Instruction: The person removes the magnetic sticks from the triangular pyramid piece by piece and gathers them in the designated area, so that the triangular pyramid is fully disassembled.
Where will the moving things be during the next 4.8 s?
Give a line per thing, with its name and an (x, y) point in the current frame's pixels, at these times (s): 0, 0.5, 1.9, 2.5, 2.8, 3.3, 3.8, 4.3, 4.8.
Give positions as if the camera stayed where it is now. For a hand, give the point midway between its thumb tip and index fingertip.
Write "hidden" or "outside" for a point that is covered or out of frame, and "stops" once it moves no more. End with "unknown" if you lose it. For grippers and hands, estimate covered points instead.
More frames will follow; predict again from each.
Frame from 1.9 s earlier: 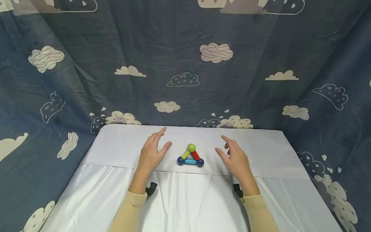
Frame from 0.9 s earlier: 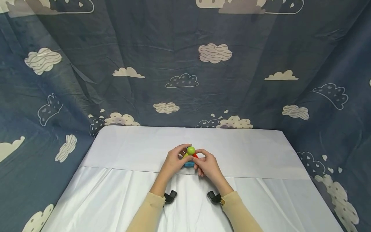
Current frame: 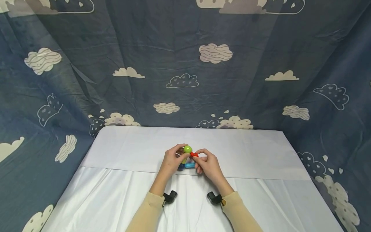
green magnetic ball: (188, 150) (179, 146) (172, 149) (173, 152) (175, 154) (180, 156) (184, 158) (186, 159) (186, 161)
lime green magnetic stick: (184, 160) (182, 157) (177, 157) (179, 159) (181, 160) (188, 162) (192, 164) (193, 165) (194, 167)
light blue magnetic stick: hidden (185, 148) (181, 150) (182, 151) (184, 152) (189, 154) (193, 156) stops
light blue magnetic stick: (190, 166) (192, 164) (193, 163) (195, 164) (198, 164) (204, 166) (209, 168) (208, 169) (207, 170)
red magnetic stick: (195, 155) (201, 155) (211, 165) (213, 166) (216, 165) (221, 165) (227, 167) (233, 169) (233, 168)
red magnetic stick: hidden (186, 157) (187, 156) (189, 157) (191, 158) (196, 159) (201, 161) (203, 164) (202, 166)
red magnetic stick: hidden (195, 156) (196, 155) (198, 155) (200, 156) (205, 157) (207, 157) (209, 155) hidden
dark blue magnetic ball: hidden (190, 149) (189, 149) (191, 149) (192, 150) (197, 151) (202, 153) stops
dark blue magnetic ball: (181, 167) (182, 166) (183, 165) (186, 166) (189, 166) (196, 169) (200, 171) (202, 172) (202, 173)
dark blue magnetic ball: hidden hidden (202, 162) (204, 162) (208, 161) (213, 163) hidden hidden hidden
left hand: (194, 149) (186, 145) (178, 148) (179, 150) (181, 152) (186, 155) (191, 157) (193, 158) (196, 161)
right hand: (199, 155) (205, 155) (220, 167) (221, 167) (223, 164) (222, 155) (214, 153) (206, 152) (201, 155)

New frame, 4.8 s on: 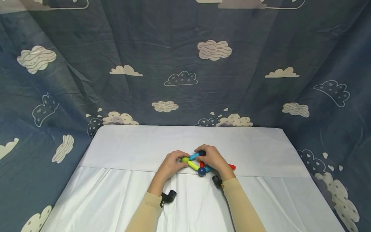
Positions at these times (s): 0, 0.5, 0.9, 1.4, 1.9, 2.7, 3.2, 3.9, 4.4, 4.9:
green magnetic ball: (185, 160) (185, 162) (185, 163) (185, 163) (186, 162) (185, 162) (185, 162) (175, 151) (154, 144) (152, 144)
light blue magnetic stick: (207, 169) (208, 169) (209, 169) (211, 166) (213, 164) (217, 160) stops
red magnetic stick: (202, 164) (202, 165) (203, 164) (205, 160) (205, 155) stops
dark blue magnetic ball: (202, 172) (203, 173) (203, 172) (205, 170) (205, 167) stops
left hand: (195, 159) (196, 164) (196, 164) (196, 164) (197, 163) (196, 162) (193, 161) (182, 151) (161, 143) (157, 143)
right hand: (200, 154) (200, 156) (201, 153) (205, 148) (209, 156) (203, 165) stops

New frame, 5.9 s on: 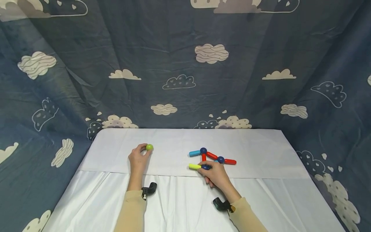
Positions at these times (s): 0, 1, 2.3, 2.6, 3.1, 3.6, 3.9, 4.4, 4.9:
lime green magnetic stick: (195, 166) (195, 166) (194, 166) (194, 166) (191, 165) (178, 152) (173, 148) stops
left hand: (155, 147) (185, 154) (198, 165) (198, 165) (196, 165) (181, 152) (177, 148) stops

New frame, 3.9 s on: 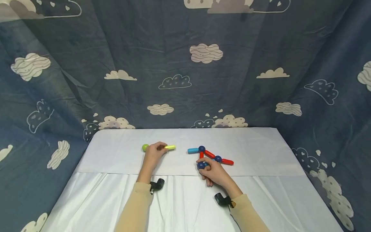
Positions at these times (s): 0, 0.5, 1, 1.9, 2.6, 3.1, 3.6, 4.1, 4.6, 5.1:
light blue magnetic stick: (193, 151) (193, 151) (193, 151) (189, 156) (189, 157) (189, 157) (189, 157) (188, 157) (183, 156) (172, 152)
red magnetic stick: (201, 155) (201, 155) (201, 155) (198, 161) (199, 163) (199, 164) stops
dark blue magnetic ball: (202, 149) (202, 149) (202, 149) (197, 154) (198, 154) (197, 155) stops
dark blue magnetic ball: (201, 166) (201, 165) (201, 166) (199, 172) (199, 173) (199, 173) (199, 176) stops
left hand: (174, 147) (173, 147) (173, 146) (193, 156) (193, 156) (193, 157) (193, 156) (192, 157) (187, 155) (174, 151)
right hand: (203, 166) (203, 166) (203, 166) (200, 173) (205, 150) (202, 154) stops

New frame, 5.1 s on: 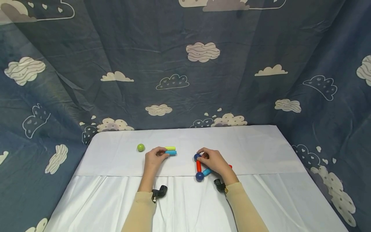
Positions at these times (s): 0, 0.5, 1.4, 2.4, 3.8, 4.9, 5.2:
light blue magnetic stick: (207, 172) (207, 172) (205, 173) (206, 172) (216, 164) (219, 160) (219, 160)
red magnetic stick: (231, 167) (231, 167) hidden hidden hidden (233, 157) (233, 157)
red magnetic stick: hidden hidden (202, 160) (202, 160) (212, 154) stops
dark blue magnetic ball: (197, 157) (197, 157) (194, 159) (192, 161) stops
dark blue magnetic ball: (199, 177) (199, 176) (200, 179) (201, 179) (210, 169) stops
left hand: (174, 152) (172, 150) (198, 159) stops
right hand: (202, 155) (202, 155) (204, 159) (204, 161) (217, 149) (209, 167) (210, 167)

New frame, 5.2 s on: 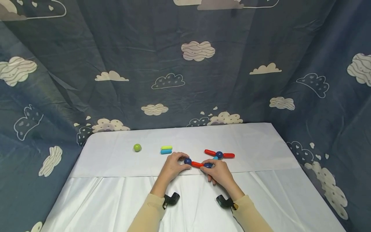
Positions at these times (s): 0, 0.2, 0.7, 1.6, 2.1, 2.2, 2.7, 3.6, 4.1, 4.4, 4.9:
light blue magnetic stick: (216, 159) (216, 159) (216, 159) (216, 159) (216, 159) (216, 159) (216, 159) (216, 159) (216, 159) (215, 158) (210, 164)
dark blue magnetic ball: (188, 161) (186, 160) (184, 154) (135, 141) (126, 145) (126, 146) (130, 147) stops
left hand: (195, 160) (194, 159) (190, 154) (141, 140) (132, 144) (132, 145) (135, 146) (131, 141) (193, 155) (199, 161) (198, 162)

